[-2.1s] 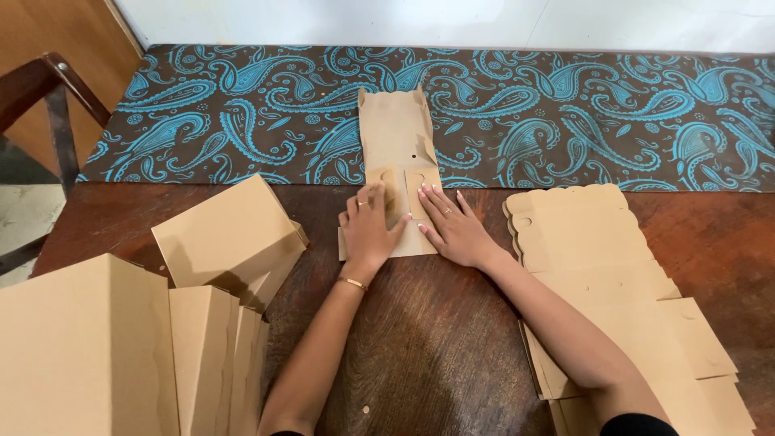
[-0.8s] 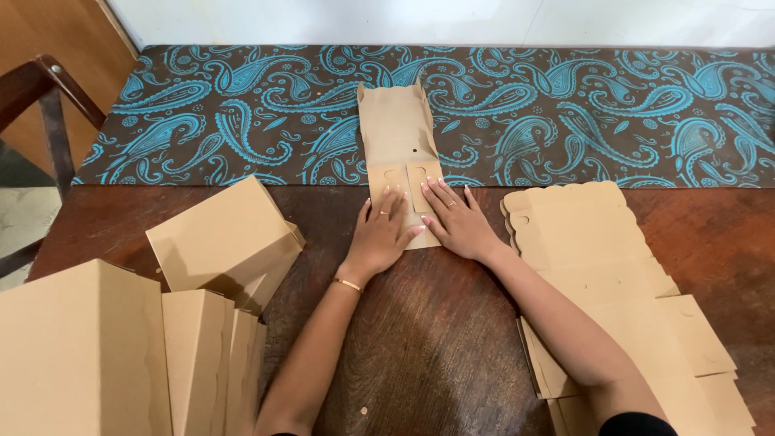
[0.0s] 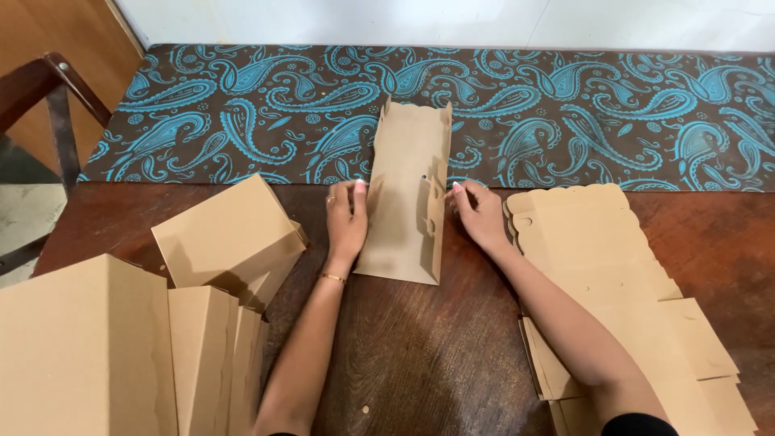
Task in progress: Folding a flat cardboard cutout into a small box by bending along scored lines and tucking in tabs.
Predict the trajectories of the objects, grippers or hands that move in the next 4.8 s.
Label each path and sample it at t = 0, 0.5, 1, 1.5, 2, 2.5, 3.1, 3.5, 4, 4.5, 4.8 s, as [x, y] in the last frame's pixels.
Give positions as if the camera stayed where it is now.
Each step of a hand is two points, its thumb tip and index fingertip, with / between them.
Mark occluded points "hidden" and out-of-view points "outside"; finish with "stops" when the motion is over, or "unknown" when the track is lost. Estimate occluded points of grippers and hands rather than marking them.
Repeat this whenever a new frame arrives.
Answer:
brown cardboard box cutout with scalloped edge: [407, 191] [427, 230] [423, 228] [432, 262] [437, 297] [431, 321] [436, 311] [436, 300] [437, 300] [433, 298] [432, 307]
left hand: [359, 185]/[359, 187] [382, 195]/[385, 217] [383, 195]/[385, 195] [398, 203]/[384, 184] [379, 191]/[360, 175] [391, 196]/[399, 190] [385, 195]/[383, 183] [394, 211]/[385, 177] [397, 217]/[376, 177] [395, 216]/[375, 181] [394, 206]/[384, 196]
right hand: [452, 185]/[447, 197] [456, 185]/[451, 214] [461, 180]/[450, 194] [457, 178]/[444, 180] [452, 186]/[456, 183] [446, 198]/[448, 187] [450, 191]/[447, 190] [440, 203]/[443, 180] [436, 212]/[439, 177] [438, 213]/[451, 176] [445, 202]/[450, 193]

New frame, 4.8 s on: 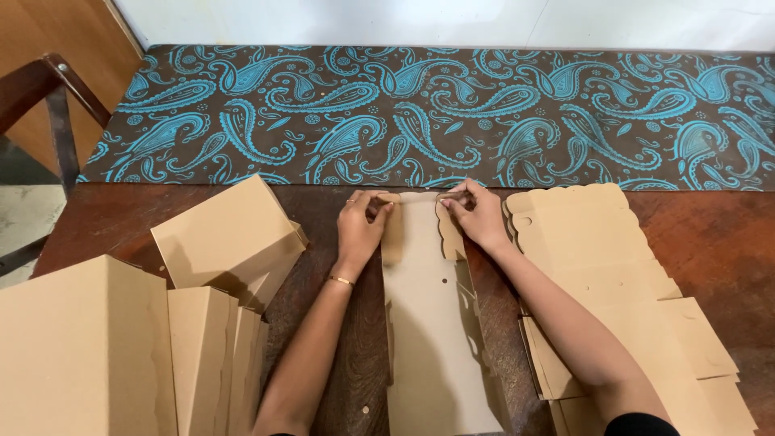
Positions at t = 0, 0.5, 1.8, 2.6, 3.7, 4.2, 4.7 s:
brown cardboard box cutout with scalloped edge: [432, 308] [418, 306] [419, 306] [422, 293] [413, 262] [414, 256] [415, 251]
left hand: [394, 206]/[384, 196] [383, 200]/[383, 199] [379, 191]/[396, 184] [377, 190]/[389, 183] [397, 194]/[368, 168] [392, 189]/[379, 178] [385, 189]/[381, 166]
right hand: [446, 202]/[451, 193] [458, 178]/[451, 199] [448, 199]/[440, 188] [451, 183]/[439, 201] [460, 176]/[453, 192] [460, 180]/[447, 184] [453, 194]/[445, 181]

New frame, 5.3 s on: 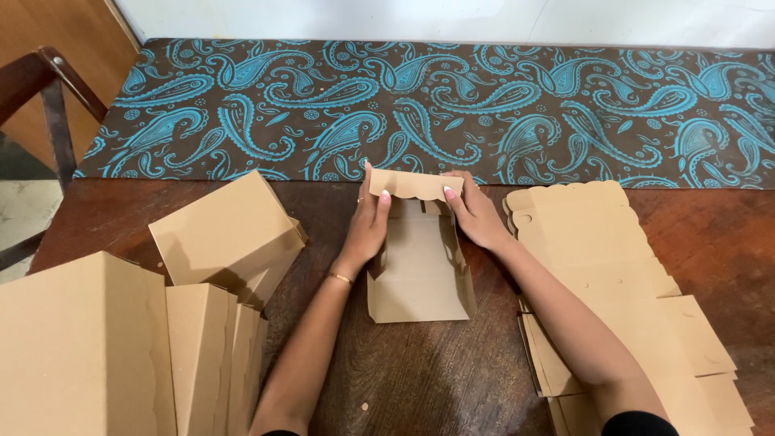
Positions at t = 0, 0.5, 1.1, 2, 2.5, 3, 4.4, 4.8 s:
brown cardboard box cutout with scalloped edge: [418, 246] [418, 243] [414, 238] [432, 209] [440, 192] [448, 184] [394, 152] [409, 156]
left hand: [387, 190]/[366, 162] [414, 219]/[369, 179] [397, 212]/[387, 195] [363, 182]/[380, 172] [422, 240]/[410, 196] [444, 299]/[429, 209] [405, 205]/[379, 180] [397, 200]/[367, 172]
right hand: [447, 189]/[444, 174] [436, 197]/[443, 173] [444, 190]/[448, 174] [488, 164]/[503, 172] [474, 168]/[511, 139] [436, 210]/[439, 176] [426, 212]/[425, 193] [442, 196]/[445, 182]

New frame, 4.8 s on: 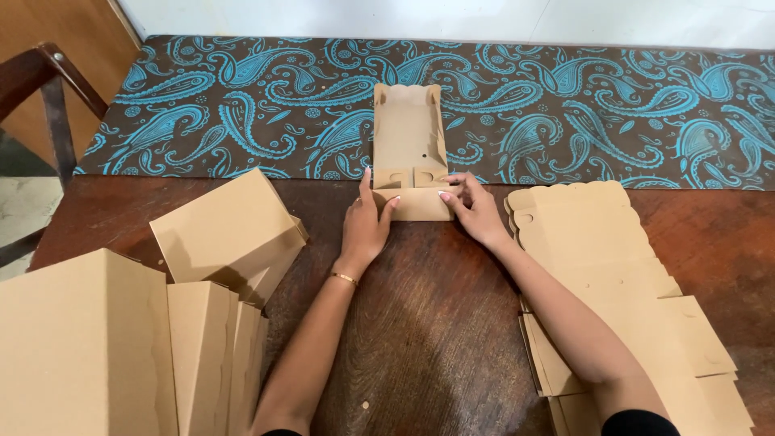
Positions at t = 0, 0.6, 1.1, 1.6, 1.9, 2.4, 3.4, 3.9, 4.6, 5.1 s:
brown cardboard box cutout with scalloped edge: [409, 155] [407, 157] [408, 157] [406, 164] [410, 166] [400, 184] [416, 182] [411, 179] stops
left hand: [397, 200]/[367, 171] [399, 205]/[386, 182] [418, 229]/[390, 185] [421, 234]/[406, 194] [419, 239]/[407, 197] [406, 219]/[402, 210] [419, 242]/[407, 201] [401, 216]/[393, 187] [389, 193]/[382, 221] [400, 192]/[379, 192]
right hand: [443, 196]/[445, 181] [433, 207]/[427, 188] [427, 223]/[426, 191] [436, 237]/[427, 203] [431, 239]/[425, 203] [425, 230]/[430, 216] [472, 168]/[473, 167] [467, 212]/[423, 187] [457, 180]/[437, 184] [440, 201]/[440, 196]

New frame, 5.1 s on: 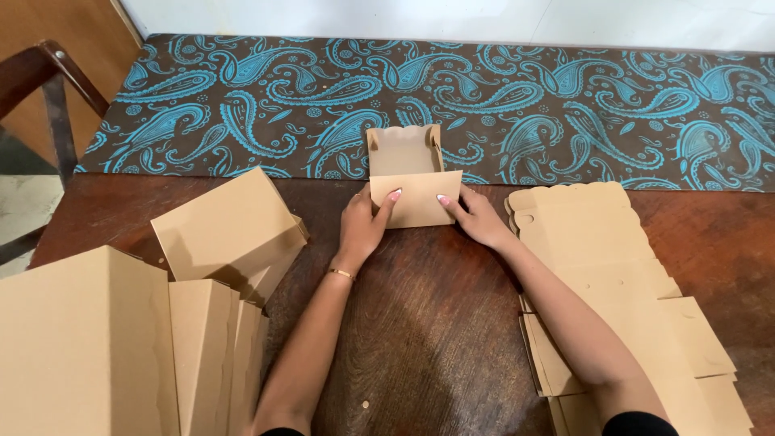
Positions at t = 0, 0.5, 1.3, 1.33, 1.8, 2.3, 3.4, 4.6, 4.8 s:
brown cardboard box cutout with scalloped edge: [411, 178] [411, 177] [414, 174] [413, 174] [421, 178] [417, 183] [417, 192] [432, 260] [433, 266]
left hand: [402, 191]/[380, 191] [388, 191]/[375, 193] [401, 195]/[380, 187] [406, 200]/[380, 187] [411, 220]/[389, 162] [415, 209]/[384, 165] [419, 214]/[381, 178] [396, 190]/[394, 176] [416, 209]/[390, 171]
right hand: [441, 200]/[442, 196] [443, 190]/[441, 192] [458, 182]/[452, 205] [458, 181]/[453, 206] [460, 181]/[455, 195] [442, 189]/[454, 162] [442, 205]/[443, 178] [503, 160]/[460, 166] [469, 171]/[450, 171]

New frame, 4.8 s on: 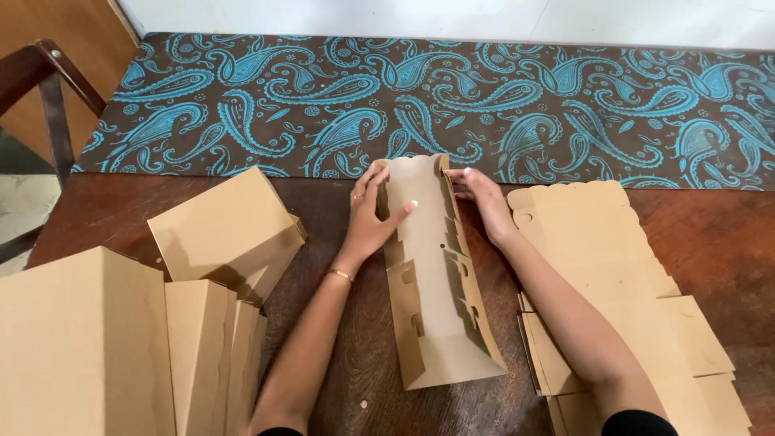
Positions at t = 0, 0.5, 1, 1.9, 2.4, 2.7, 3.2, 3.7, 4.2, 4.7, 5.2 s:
brown cardboard box cutout with scalloped edge: [431, 265] [431, 262] [430, 270] [417, 290] [418, 292] [416, 299] [431, 289] [432, 285] [431, 307] [434, 306] [440, 308]
left hand: [414, 208]/[388, 170] [376, 214]/[389, 176] [366, 201]/[367, 167] [416, 237]/[391, 186] [399, 214]/[404, 193] [395, 214]/[402, 194] [413, 237]/[392, 187] [397, 208]/[386, 188] [393, 218]/[381, 185] [411, 225]/[392, 191] [386, 200]/[385, 191]
right hand: [467, 170]/[449, 171] [439, 212]/[435, 184] [462, 193]/[470, 182] [477, 282]/[453, 209] [401, 283]/[396, 249] [454, 337]/[406, 289] [406, 321]/[402, 283] [439, 364]/[378, 272] [414, 374]/[382, 303] [419, 227]/[409, 206] [447, 205]/[456, 182]

